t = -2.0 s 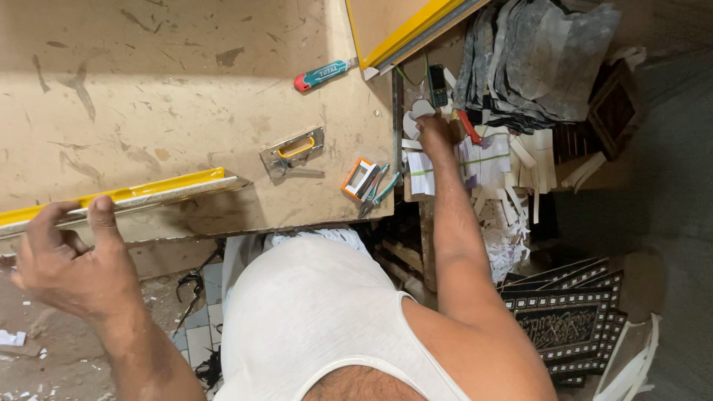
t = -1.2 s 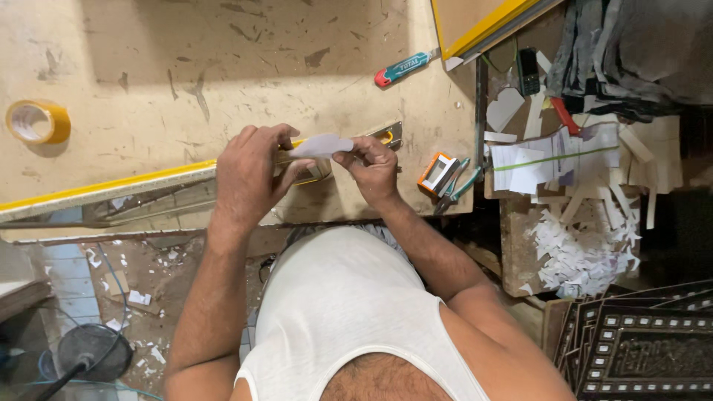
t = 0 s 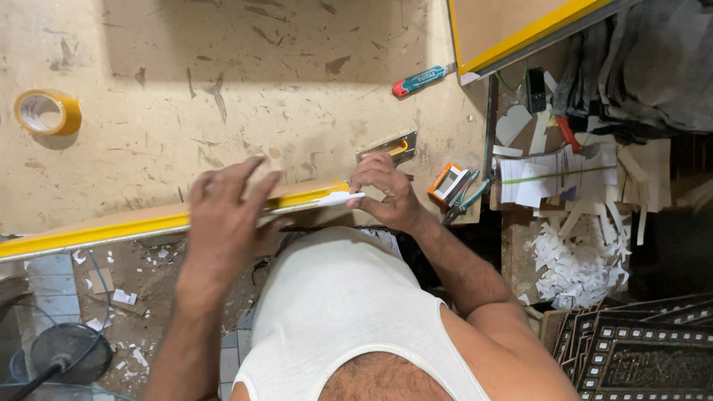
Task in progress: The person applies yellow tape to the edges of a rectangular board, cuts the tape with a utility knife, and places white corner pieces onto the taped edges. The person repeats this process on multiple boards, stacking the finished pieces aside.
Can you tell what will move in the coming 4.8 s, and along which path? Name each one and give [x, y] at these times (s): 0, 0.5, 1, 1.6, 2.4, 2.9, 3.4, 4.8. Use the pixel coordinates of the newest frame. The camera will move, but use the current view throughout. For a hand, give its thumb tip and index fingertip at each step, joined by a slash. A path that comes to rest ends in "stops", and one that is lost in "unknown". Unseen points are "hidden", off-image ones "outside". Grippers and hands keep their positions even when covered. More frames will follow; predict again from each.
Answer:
yellow-taped calligraphy frame: [167, 221] [203, 211] [201, 206] [199, 208] [205, 210] [173, 266] [262, 244] [101, 300]
white paper corner piece: [339, 198] [332, 185] [334, 174] [338, 170] [335, 175] [346, 169] [368, 157] hidden
metal staple gun with yellow handle: [391, 150] [391, 150] [391, 150] [360, 187] [376, 168] [391, 157] stops
left hand: [283, 217]/[277, 177] [257, 239]/[258, 212] [339, 197]/[337, 172] [339, 189]/[335, 177] [227, 204]/[188, 196] [118, 360]/[58, 363] [279, 315]/[248, 299] [340, 215]/[305, 195]
right hand: [345, 208]/[354, 191] [344, 189]/[340, 184] [351, 182]/[342, 173] [352, 201]/[373, 195] [350, 184]/[373, 168] [323, 199]/[306, 179] [423, 130]/[433, 107] [498, 116]/[504, 103]

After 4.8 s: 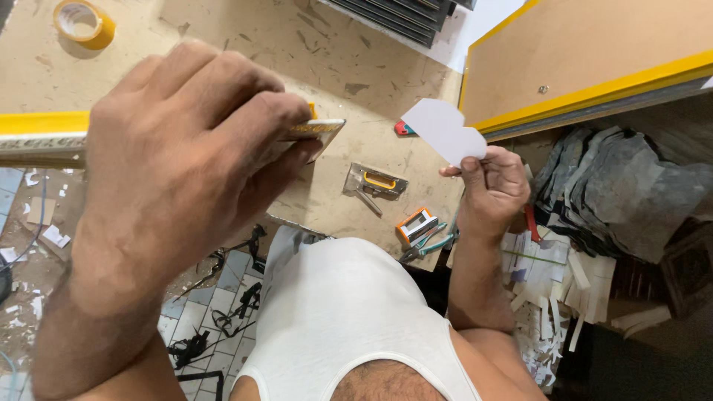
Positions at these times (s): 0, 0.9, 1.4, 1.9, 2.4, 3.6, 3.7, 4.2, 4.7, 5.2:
yellow-taped calligraphy frame: [67, 136] [23, 146] [191, 248] [218, 212] [213, 153] [217, 162] [215, 159] [204, 143] [174, 134] [494, 125]
white paper corner piece: hidden hidden [303, 165] [259, 97] hidden hidden hidden hidden hidden hidden
white paper corner piece: [444, 130] [313, 129] [311, 315] [326, 277] [322, 198] [325, 201] [325, 196] [329, 202] [315, 160] [288, 76]
metal staple gun with yellow handle: [375, 184] [375, 184] [375, 184] [375, 184] [375, 184] [345, 211] [346, 214] [361, 208] stops
teal and red utility knife: [405, 129] [405, 129] [405, 129] [405, 129] [405, 129] [405, 129] [405, 129] [421, 131] [403, 163] [403, 163]
left hand: [306, 150]/[284, 109] [296, 150]/[278, 116] [232, 343]/[259, 286] [249, 302]/[259, 257] [308, 232]/[316, 194] [326, 212]/[322, 196] [321, 207]/[309, 184] [219, 214]/[213, 209] [215, 233]/[208, 213] [333, 232]/[335, 198]
right hand: [470, 162]/[477, 154] [336, 137]/[364, 126] [313, 343]/[329, 290] [329, 276]/[341, 264] [333, 210]/[329, 204] [332, 216]/[351, 214] [333, 218]/[353, 214] [377, 150]/[398, 126] [357, 174]/[368, 155] [495, 212]/[506, 202]

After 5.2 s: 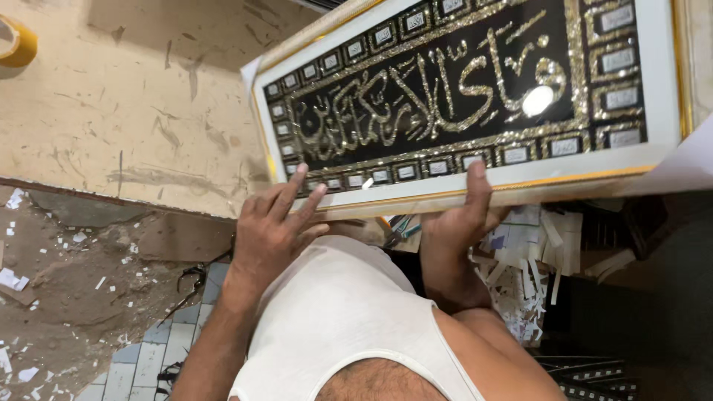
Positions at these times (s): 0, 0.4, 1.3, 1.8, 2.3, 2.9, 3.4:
yellow-taped calligraphy frame: [457, 100] [574, 68] [534, 36] [530, 28] stops
left hand: [318, 224]/[315, 191] [269, 231]/[259, 200] [252, 265]/[239, 243] [244, 266]/[230, 245] [238, 291]/[220, 273] [140, 208]/[132, 197] outside
right hand: [468, 183]/[478, 172] [550, 119]/[559, 114] [505, 60]/[542, 64] [399, 46]/[436, 32] unknown

